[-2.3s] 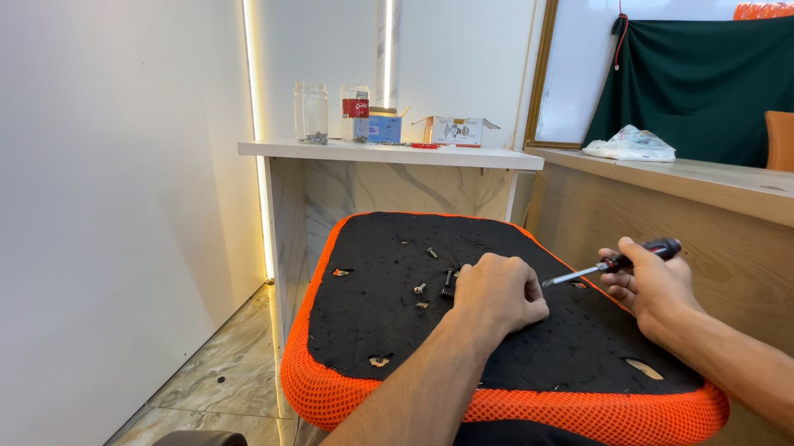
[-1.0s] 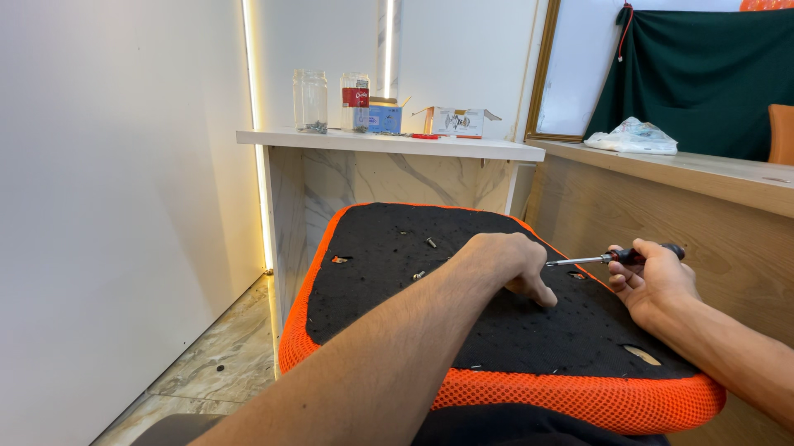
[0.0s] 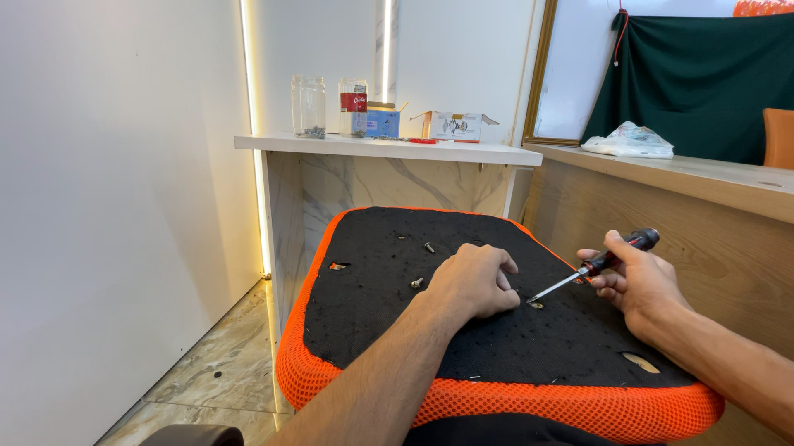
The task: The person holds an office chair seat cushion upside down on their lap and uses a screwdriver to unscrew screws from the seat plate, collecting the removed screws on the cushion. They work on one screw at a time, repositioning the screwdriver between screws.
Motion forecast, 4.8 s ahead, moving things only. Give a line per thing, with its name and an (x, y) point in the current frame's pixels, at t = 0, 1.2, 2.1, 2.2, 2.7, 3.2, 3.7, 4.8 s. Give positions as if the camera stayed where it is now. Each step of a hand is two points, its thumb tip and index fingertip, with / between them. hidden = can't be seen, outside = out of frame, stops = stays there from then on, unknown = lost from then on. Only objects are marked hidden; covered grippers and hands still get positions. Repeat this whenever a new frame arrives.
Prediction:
left hand: (509, 301)/(512, 277) (517, 301)/(510, 270) (520, 305)/(512, 285) (520, 306)/(513, 284) (513, 308)/(510, 288) (499, 302)/(495, 290) (495, 293)/(496, 286) (510, 302)/(511, 273)
right hand: (612, 236)/(609, 250) (610, 237)/(607, 250) (598, 241)/(597, 255) (600, 242)/(598, 256) (598, 243)/(592, 261) (617, 236)/(613, 249) (599, 240)/(594, 249) (599, 238)/(594, 248)

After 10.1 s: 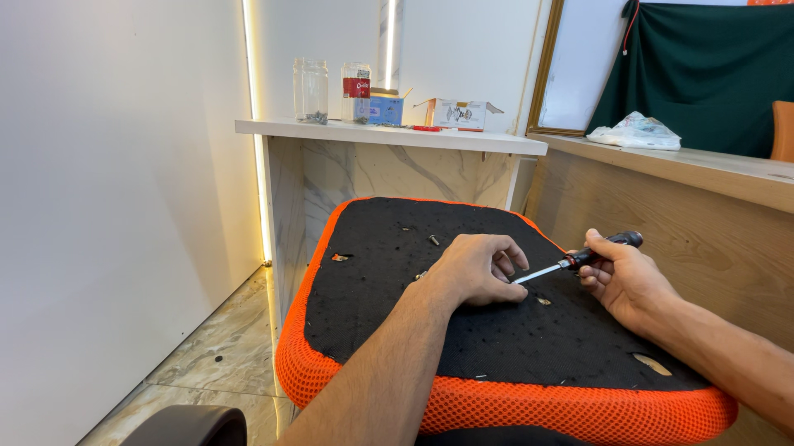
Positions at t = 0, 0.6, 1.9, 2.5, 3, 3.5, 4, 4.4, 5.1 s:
red and black screwdriver: (578, 260) (575, 262) (610, 228) (602, 212) (610, 216) (605, 223) (579, 268) (598, 233) (602, 228)
left hand: (520, 298)/(519, 269) (521, 299)/(518, 271) (518, 297)/(515, 272) (517, 297)/(508, 280) (518, 297)/(509, 279) (521, 299)/(517, 276) (524, 291)/(528, 282) (515, 273)/(526, 283) (533, 287)/(520, 279)
right hand: (593, 232)/(592, 250) (585, 233)/(587, 249) (639, 179)/(627, 202) (597, 180)/(590, 202) (603, 196)/(594, 212) (595, 207)/(584, 228) (572, 247)/(580, 237) (604, 246)/(588, 234) (597, 234)/(575, 227)

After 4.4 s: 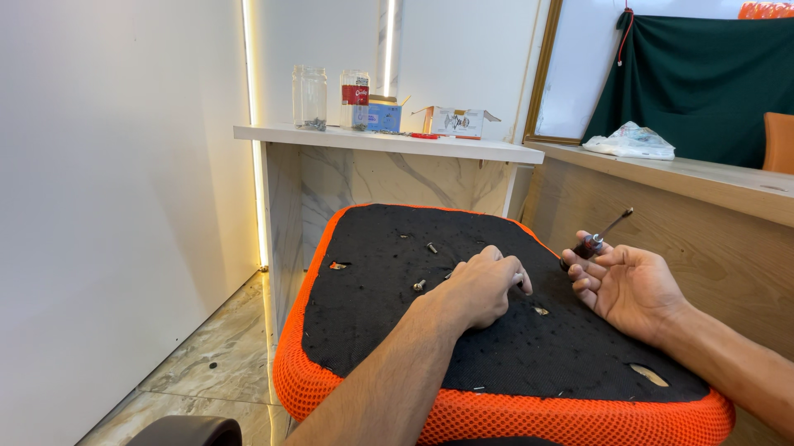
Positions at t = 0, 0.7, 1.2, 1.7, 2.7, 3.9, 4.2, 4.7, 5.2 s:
red and black screwdriver: (595, 240) (600, 236) (587, 261) (598, 252) (588, 253) (571, 257) stops
left hand: (514, 280)/(525, 290) (531, 294)/(519, 286) (522, 306)/(521, 297) (502, 303)/(502, 292) (509, 294)/(494, 287) (516, 299)/(490, 287) stops
right hand: (602, 254)/(586, 241) (595, 242)/(573, 235) (580, 246)/(579, 247) (611, 229)/(582, 242) (597, 236)/(588, 252) (581, 240)/(571, 257) stops

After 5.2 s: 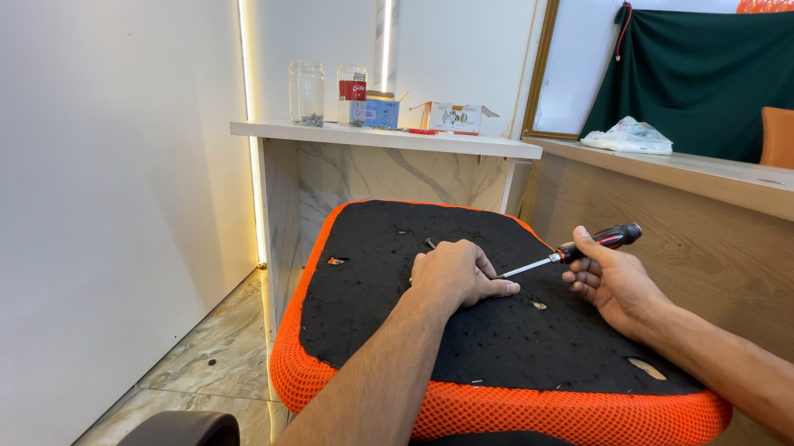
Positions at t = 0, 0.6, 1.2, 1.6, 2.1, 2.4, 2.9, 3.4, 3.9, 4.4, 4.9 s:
red and black screwdriver: (569, 254) (570, 252) (570, 253) (575, 251) (577, 252) (594, 246) (588, 251) (595, 248) (611, 250) stops
black screw: hidden hidden hidden hidden hidden (506, 263) (526, 284) (531, 293) hidden hidden hidden
left hand: (515, 296)/(489, 285) (517, 296)/(489, 285) (517, 295)/(489, 284) (498, 282)/(492, 279) (500, 283)/(493, 279) (481, 277)/(490, 267) (510, 288)/(510, 281) (528, 297)/(514, 291) (550, 315)/(553, 304) (548, 283)/(543, 287) (554, 261)/(536, 291)
right hand: (581, 232)/(571, 254) (583, 231)/(569, 250) (583, 231)/(570, 251) (588, 228)/(575, 248) (588, 229)/(577, 249) (614, 225)/(596, 246) (606, 222)/(586, 245) (615, 220)/(595, 242) (633, 222)/(612, 245) stops

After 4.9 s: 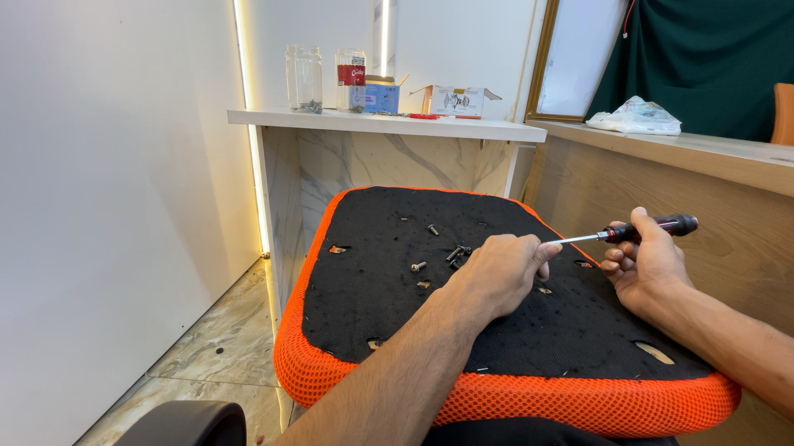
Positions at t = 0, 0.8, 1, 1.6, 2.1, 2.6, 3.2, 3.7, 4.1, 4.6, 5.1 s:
red and black screwdriver: (618, 234) (613, 236) (613, 236) (611, 223) (593, 213) (608, 227) (628, 218) (629, 225) (631, 223) (631, 222) (597, 213)
left hand: (556, 247)/(538, 278) (552, 296)/(528, 285) (539, 318)/(530, 298) (521, 286)/(525, 273) (527, 267)/(534, 262) (552, 290)/(554, 278) (554, 292)/(546, 280) (555, 293)/(546, 262) (556, 294)/(548, 275) (552, 293)/(555, 278) (560, 296)/(542, 284)
right hand: (641, 209)/(619, 229) (636, 211)/(615, 230) (635, 210)/(615, 231) (617, 205)/(606, 216) (579, 210)/(578, 209) (622, 208)/(603, 224) (667, 188)/(626, 212) (662, 190)/(626, 215) (662, 191)/(627, 213) (651, 188)/(627, 212) (577, 192)/(603, 155)

